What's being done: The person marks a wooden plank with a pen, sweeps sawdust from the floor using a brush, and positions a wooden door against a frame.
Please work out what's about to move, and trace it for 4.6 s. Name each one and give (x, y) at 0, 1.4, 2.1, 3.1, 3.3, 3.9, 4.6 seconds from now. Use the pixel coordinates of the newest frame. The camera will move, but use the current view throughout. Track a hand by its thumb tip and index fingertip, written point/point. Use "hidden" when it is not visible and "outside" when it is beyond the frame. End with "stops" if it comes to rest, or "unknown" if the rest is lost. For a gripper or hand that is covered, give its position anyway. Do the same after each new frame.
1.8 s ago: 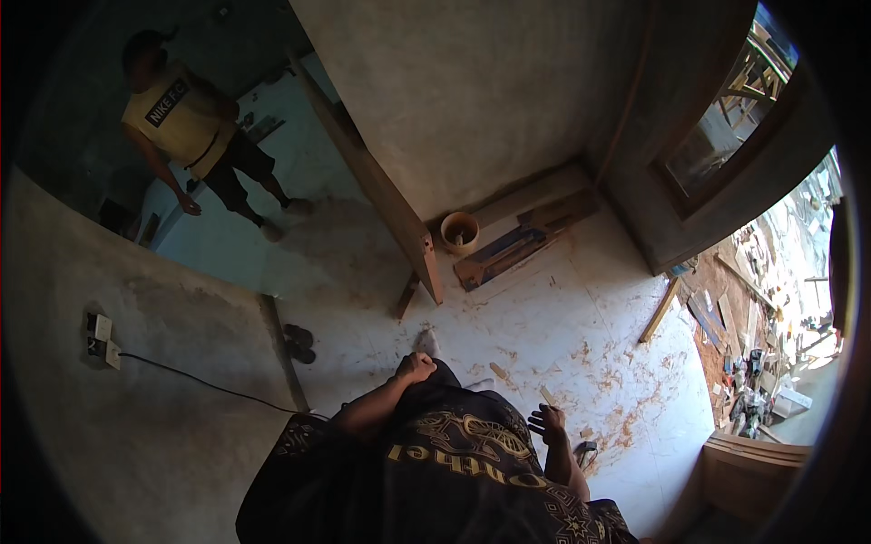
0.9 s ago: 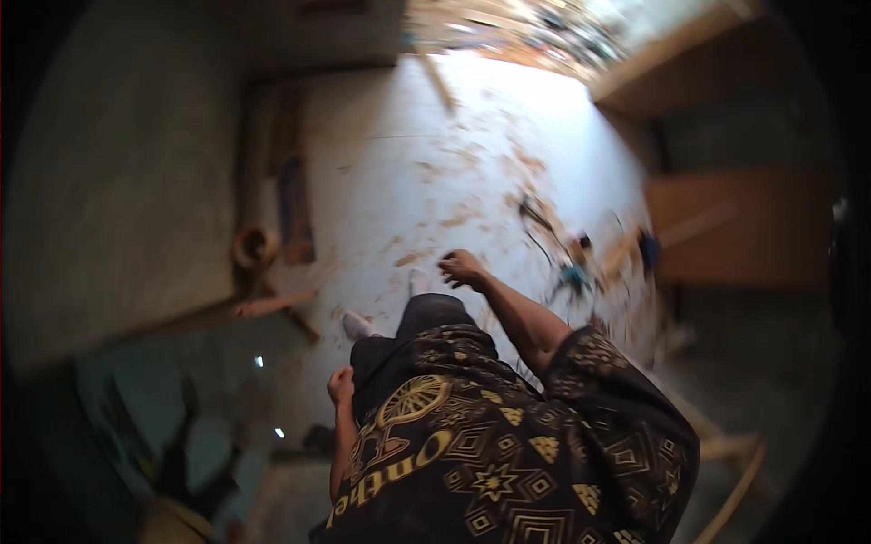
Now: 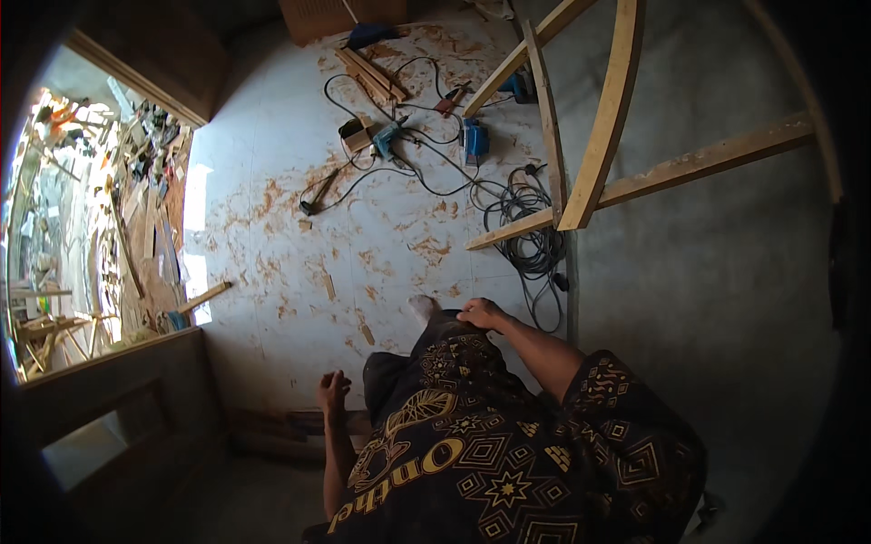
black pen: hidden hidden hidden (495, 171) (448, 177) (413, 169) (341, 156)
left hand: (339, 372)/(342, 375) (326, 171)/(329, 169) (372, 187)/(366, 193) (376, 163)/(377, 174) (379, 143)/(378, 155) (342, 140)/(346, 145) (331, 170)/(330, 172)
right hand: (458, 319)/(464, 313) (461, 173)/(465, 182) (525, 176)/(532, 175) (486, 171)/(494, 172) (447, 187)/(449, 182) (367, 134)/(362, 129) (353, 139)/(352, 139)

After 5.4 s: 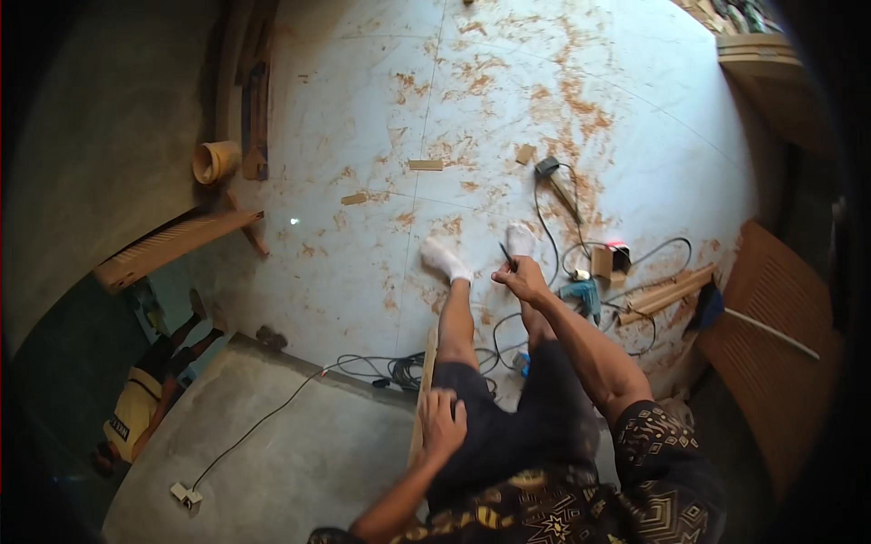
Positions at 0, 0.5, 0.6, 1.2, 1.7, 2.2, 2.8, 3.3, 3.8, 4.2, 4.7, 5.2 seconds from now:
black pen: (509, 258) (439, 158) (435, 179) (305, 265) (169, 379) (124, 318) (117, 278) stops
small flat rectangular wood piece: (426, 165) (433, 166) (426, 188) (248, 422) (177, 411) (124, 345) (107, 278) stops
left hand: (461, 404)/(454, 398) (466, 419)/(446, 405) (459, 411)/(451, 409) (265, 410)/(262, 403) (181, 405)/(186, 400) (124, 347)/(130, 341) (105, 273)/(108, 270) stops
right hand: (499, 274)/(505, 274) (443, 166)/(446, 157) (438, 189)/(439, 183) (270, 413)/(266, 403) (176, 396)/(181, 389) (129, 337)/(133, 331) (112, 277)/(117, 273) stops

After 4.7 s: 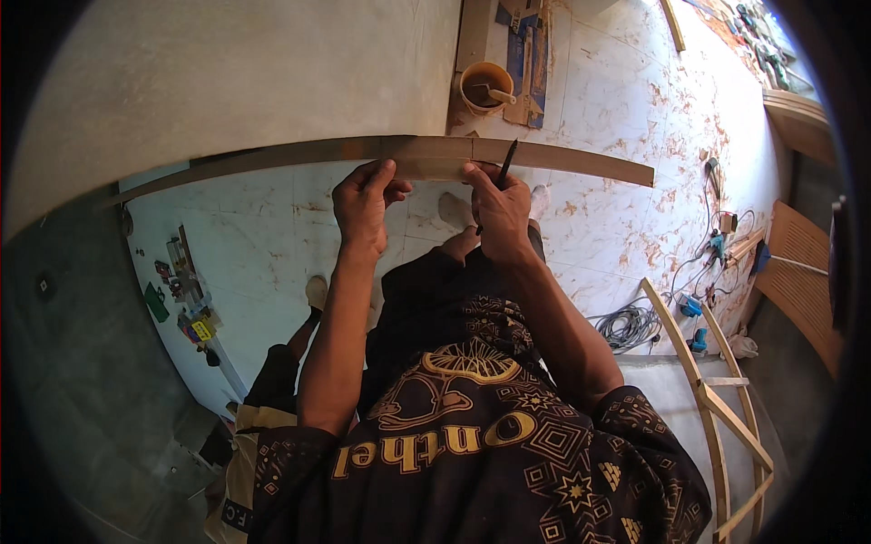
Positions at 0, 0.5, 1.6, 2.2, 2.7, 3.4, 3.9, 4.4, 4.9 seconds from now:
black pen: (502, 171) (505, 170) (559, 161) (442, 134) (427, 143) (426, 139) (454, 135) (490, 138) (494, 142)
right hand: (470, 169)/(467, 176) (470, 168)/(468, 174) (591, 175)/(531, 123) (428, 145)/(431, 132) (417, 150)/(420, 143) (418, 149)/(423, 143) (446, 145)/(452, 138) (484, 148)/(489, 140) (489, 152)/(492, 144)

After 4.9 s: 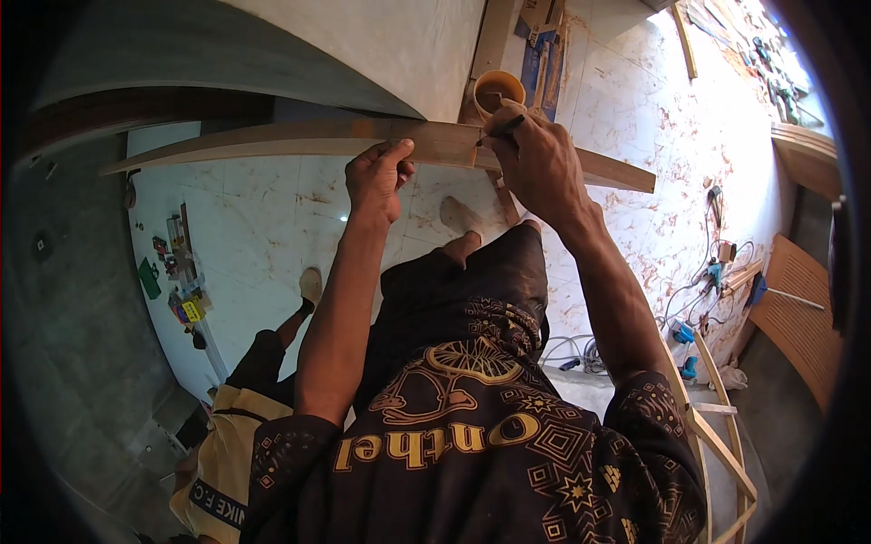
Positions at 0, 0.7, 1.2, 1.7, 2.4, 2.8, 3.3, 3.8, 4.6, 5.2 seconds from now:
black pen: (501, 131) (536, 150) (495, 122) (490, 120) (531, 89) (520, 156) (518, 107) (518, 114) (524, 115) (476, 127)
small flat rectangular wood piece: (441, 152) (414, 258) (423, 263) (424, 263) (430, 260) (397, 281) (404, 340) (404, 331) stops
left hand: (413, 144)/(403, 147) (396, 249)/(395, 249) (403, 257)/(404, 258) (402, 256)/(404, 257) (405, 254)/(407, 253) (378, 262)/(378, 262) (393, 320)/(392, 318) (392, 310)/(390, 308) stops
right hand: (496, 139)/(499, 132) (502, 153)/(509, 142) (462, 131)/(469, 126) (458, 127)/(467, 122) (491, 89)/(499, 88) (483, 156)/(486, 148) (483, 116)/(488, 109) (483, 120)/(490, 116) (483, 118)/(490, 111) (442, 124)/(451, 119)

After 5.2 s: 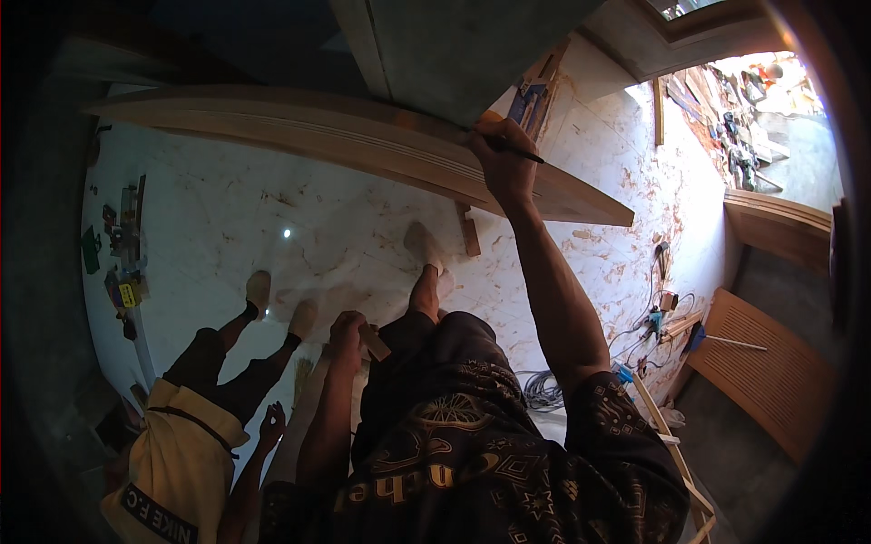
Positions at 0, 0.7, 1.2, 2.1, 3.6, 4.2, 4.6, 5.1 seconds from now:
black pen: (502, 146) (505, 172) (437, 177) (320, 194) (123, 79) (131, 77) stops
small flat rectangular wood piece: (373, 341) (371, 339) (370, 346) (266, 265) (113, 114) stops
left hand: (361, 316)/(360, 315) (359, 315)/(358, 313) (358, 324)/(357, 321) (251, 259)/(250, 249) (111, 111)/(117, 112) stops
right hand: (474, 135)/(482, 134) (485, 188)/(476, 149) (476, 194)/(474, 146) (304, 209)/(305, 211) (118, 99)/(121, 98) (125, 93)/(130, 92) stops

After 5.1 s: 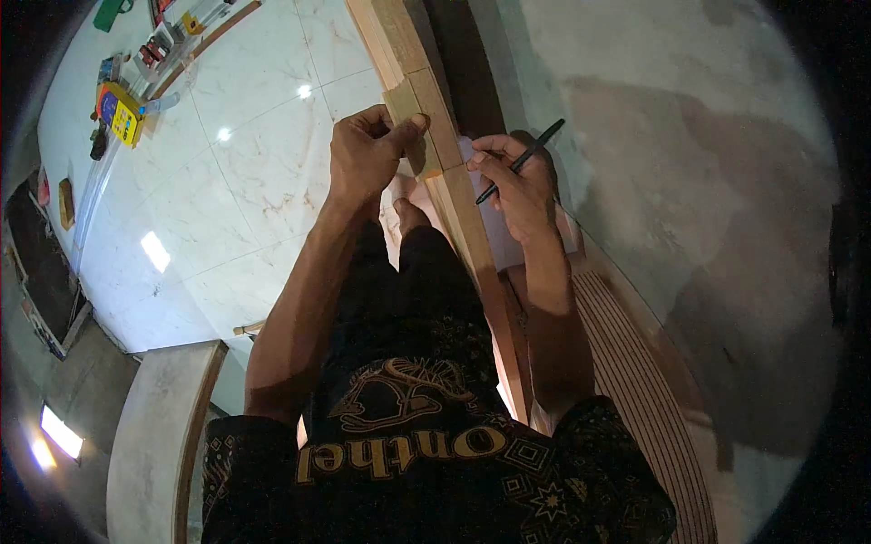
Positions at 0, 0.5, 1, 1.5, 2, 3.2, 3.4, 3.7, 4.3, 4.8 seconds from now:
black pen: (520, 160) (527, 151) (524, 141) (515, 128) (492, 98) (490, 115) (489, 127) (496, 149) (501, 184) (527, 170)
small flat rectangular wood piece: (412, 128) (413, 128) (412, 127) (413, 127) (411, 128) (414, 130) (412, 130) (413, 128) (414, 125) (321, 189)
left hand: (427, 120)/(419, 133) (426, 118)/(419, 131) (425, 116)/(417, 125) (423, 118)/(417, 131) (425, 119)/(416, 132) (428, 119)/(424, 134) (423, 118)/(418, 131) (428, 119)/(420, 129) (426, 116)/(420, 124) (323, 184)/(328, 184)
right hand: (478, 157)/(478, 151) (488, 131)/(482, 143) (463, 135)/(474, 127) (453, 122)/(462, 113) (434, 96)/(443, 87) (436, 112)/(444, 103) (441, 126)/(449, 116) (450, 146)/(458, 137) (461, 175)/(468, 165) (472, 154)/(483, 144)

